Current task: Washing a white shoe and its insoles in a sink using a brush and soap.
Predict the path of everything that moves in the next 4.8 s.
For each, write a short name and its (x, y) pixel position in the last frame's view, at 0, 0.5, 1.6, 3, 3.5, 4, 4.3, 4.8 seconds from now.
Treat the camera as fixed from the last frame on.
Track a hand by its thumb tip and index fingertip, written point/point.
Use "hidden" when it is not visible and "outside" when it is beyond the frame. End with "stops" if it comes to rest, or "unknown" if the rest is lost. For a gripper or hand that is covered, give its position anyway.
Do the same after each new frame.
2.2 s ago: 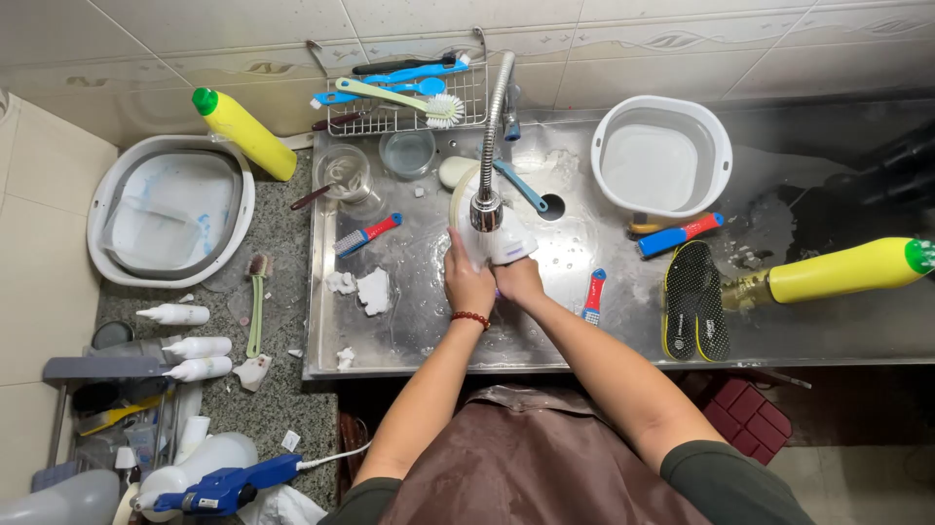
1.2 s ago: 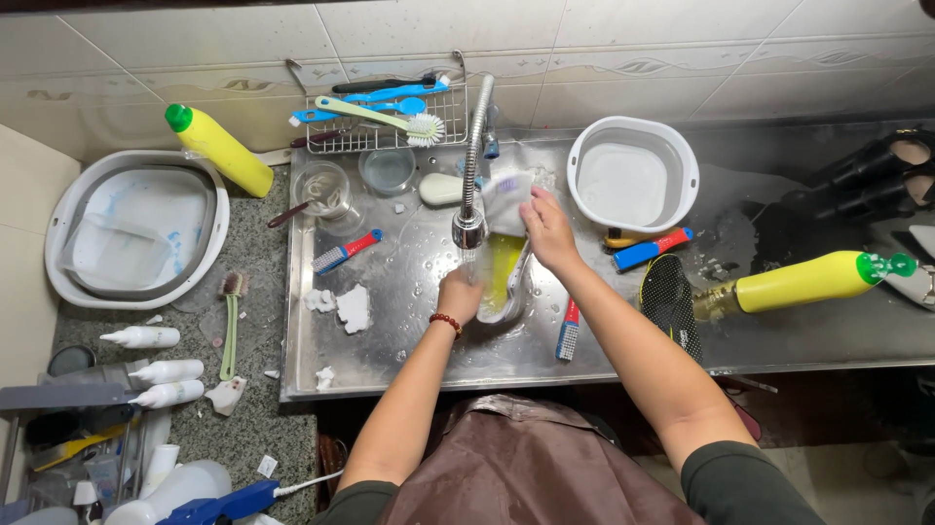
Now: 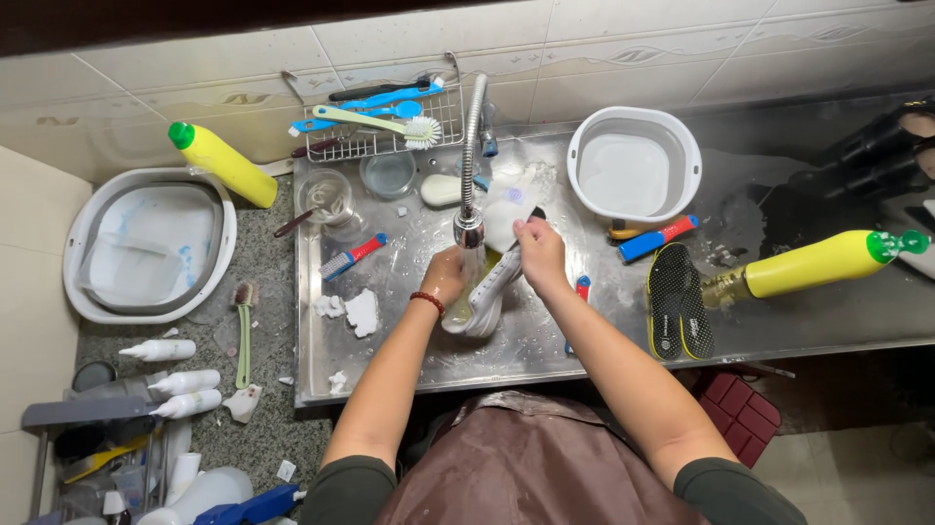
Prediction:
white sneaker with purple heel: (489, 273) (504, 256) (519, 247) (454, 248) (456, 271) (457, 283) (455, 283) (474, 294)
left hand: (470, 265)/(471, 256) (467, 287)/(465, 284) (488, 281)/(473, 274) (458, 270)/(449, 258) (421, 259)/(451, 252) (428, 262)/(443, 261) (426, 267)/(443, 263) (451, 268)/(451, 248)
right hand: (518, 223)/(516, 234) (537, 214)/(534, 232) (552, 233)/(547, 247) (473, 273)/(470, 255) (478, 261)/(472, 260) (451, 266)/(440, 248) (437, 276)/(428, 262) (464, 264)/(455, 263)

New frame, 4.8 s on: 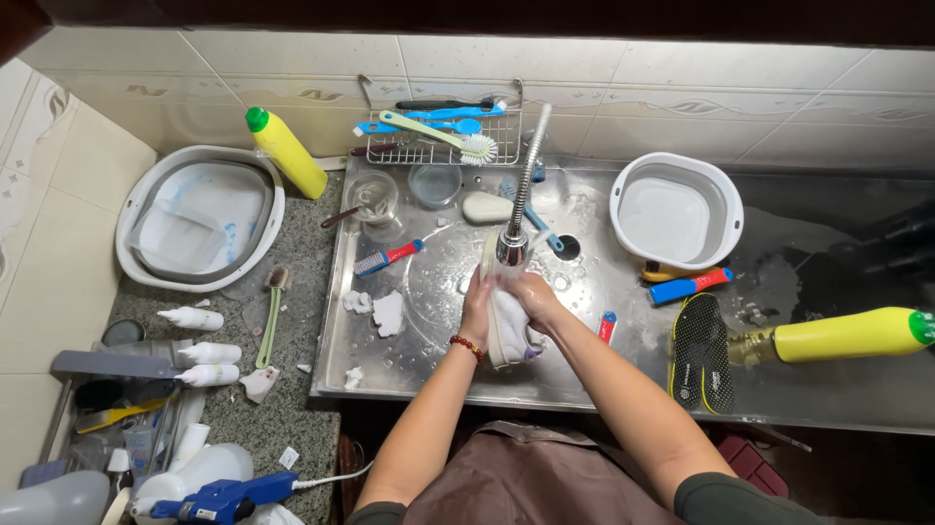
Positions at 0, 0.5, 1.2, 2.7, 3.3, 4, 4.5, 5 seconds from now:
white sneaker with purple heel: (505, 309) (527, 309) (479, 272) (447, 321) (438, 332) (426, 267) (513, 189) (531, 197)
chrome tap lever: (538, 168) (538, 168) (538, 168) (538, 168) (538, 168) (551, 181) (607, 180) hidden
left hand: (489, 280)/(490, 260) (490, 250)/(513, 248) (478, 265)/(456, 248) (431, 290)/(460, 293) (418, 309)/(448, 309) (435, 287)/(392, 235) (520, 254)/(509, 167) unknown
right hand: (500, 278)/(491, 276) (514, 290)/(508, 286) (493, 287)/(505, 302) (506, 282)/(499, 272) (508, 264)/(500, 278) (548, 210)/(560, 173) (510, 202)/(503, 184) unknown

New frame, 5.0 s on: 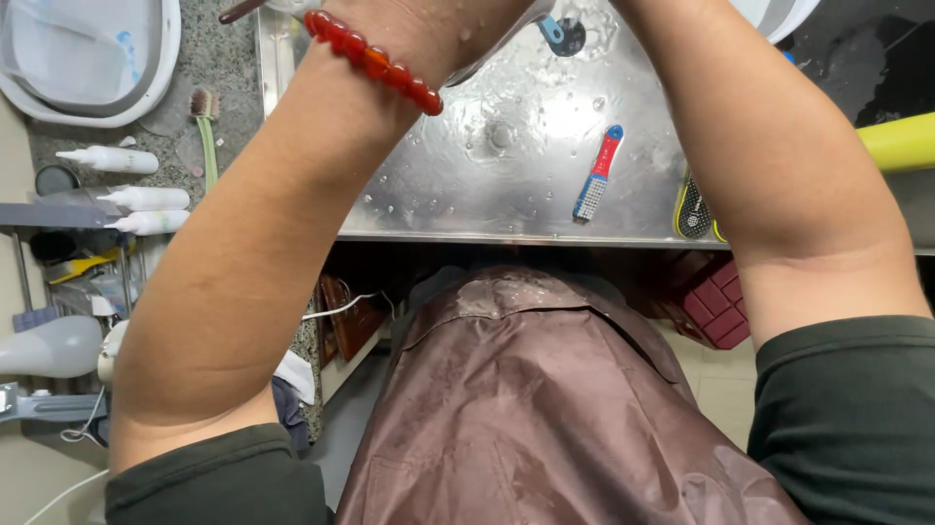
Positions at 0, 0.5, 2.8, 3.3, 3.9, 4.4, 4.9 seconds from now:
white sneaker with purple heel: outside outside (610, 52) outside outside (581, 9) (628, 77)

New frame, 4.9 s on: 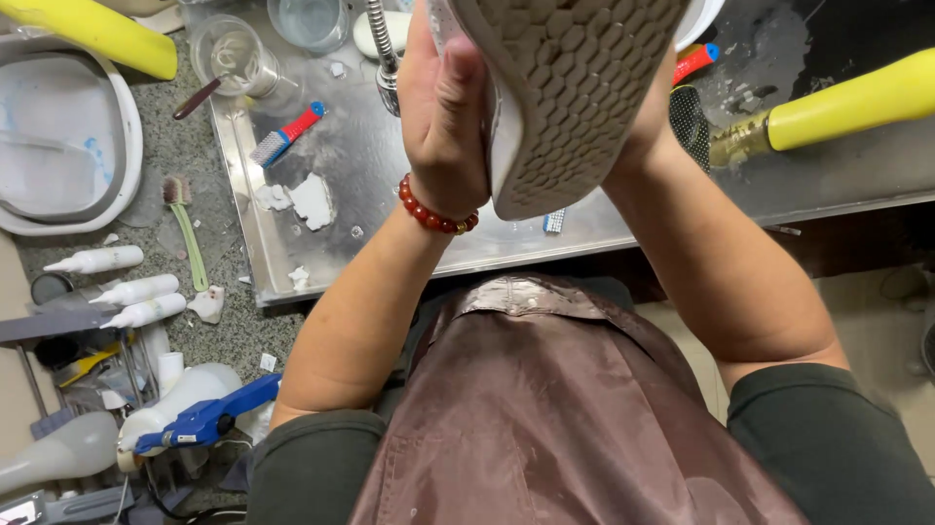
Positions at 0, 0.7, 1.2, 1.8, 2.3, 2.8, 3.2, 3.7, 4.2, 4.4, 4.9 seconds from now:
white sneaker with purple heel: (562, 88) (547, 79) (553, 70) (529, 63) (538, 93) (548, 110) (558, 105) (605, 102) (635, 96) (589, 185) (822, 262)
left hand: (452, 55)/outside (452, 100)/outside (425, 37)/outside (493, 113)/(420, 50) (474, 100)/(490, 125) (514, 150)/(518, 133) (508, 152)/(513, 135) (388, 175)/(388, 178) (356, 186)/(342, 155) (442, 203)/(439, 175) (806, 255)/(841, 181)
right hand: (593, 23)/(529, 2) (578, 8)/outside outside (603, 62)/(555, 36) (515, 147)/(554, 75) (555, 134)/(554, 101) (561, 140)/(577, 93) (588, 129)/(651, 56) (604, 173)/(632, 148) (568, 230)/(631, 173) (820, 298)/(780, 228)

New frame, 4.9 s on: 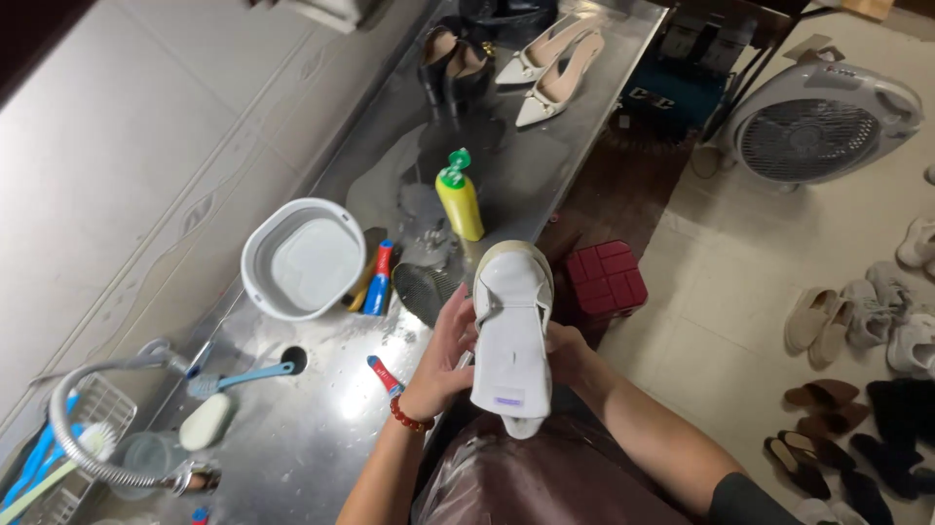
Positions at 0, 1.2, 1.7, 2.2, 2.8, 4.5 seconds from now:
white sneaker with purple heel: (513, 328) (718, 135) (737, 13) outside outside hidden
left hand: (478, 363)/(464, 287) (659, 85)/(672, 74) (737, 54)/(711, 49) outside outside outside
right hand: (540, 342)/(487, 322) (816, 165)/(779, 162) (753, 62)/(766, 43) outside outside outside

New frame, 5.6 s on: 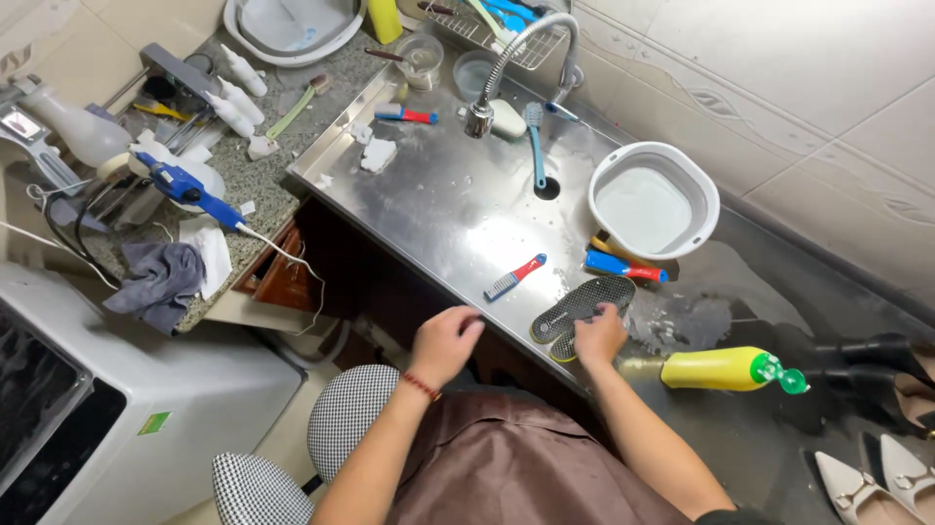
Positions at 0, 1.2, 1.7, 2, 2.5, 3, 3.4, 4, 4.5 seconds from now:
black and yellow insole: (570, 312) (459, 279) (327, 239) (331, 242) (340, 239) (353, 251) (345, 224) (362, 242) (342, 238)
black and yellow insole: (596, 312) (472, 258) (363, 237) stops
flexible chrome faucet sprayer: (478, 121) (478, 121) (478, 121) (478, 121) (327, 135) (315, 157) (323, 162) (343, 156) (355, 179)
chrome tap lever: (562, 109) (562, 109) (562, 109) (409, 106) (380, 91) stops
left hand: (479, 326)/(478, 314) (434, 270)/(429, 272) (308, 272)/(304, 263) (314, 281)/(306, 261) (328, 276)/(311, 249) (333, 257)/(333, 257) (329, 247)/(333, 225) (331, 278)/(321, 246) (327, 259)/(318, 263)
right hand: (578, 323)/(602, 306) (497, 283)/(520, 271) (426, 164)/(453, 157) (438, 118)/(452, 113) (328, 158)/(338, 143) (322, 174)/(330, 160) (329, 180)/(333, 167) (345, 176)/(353, 158) (354, 198)/(364, 177)

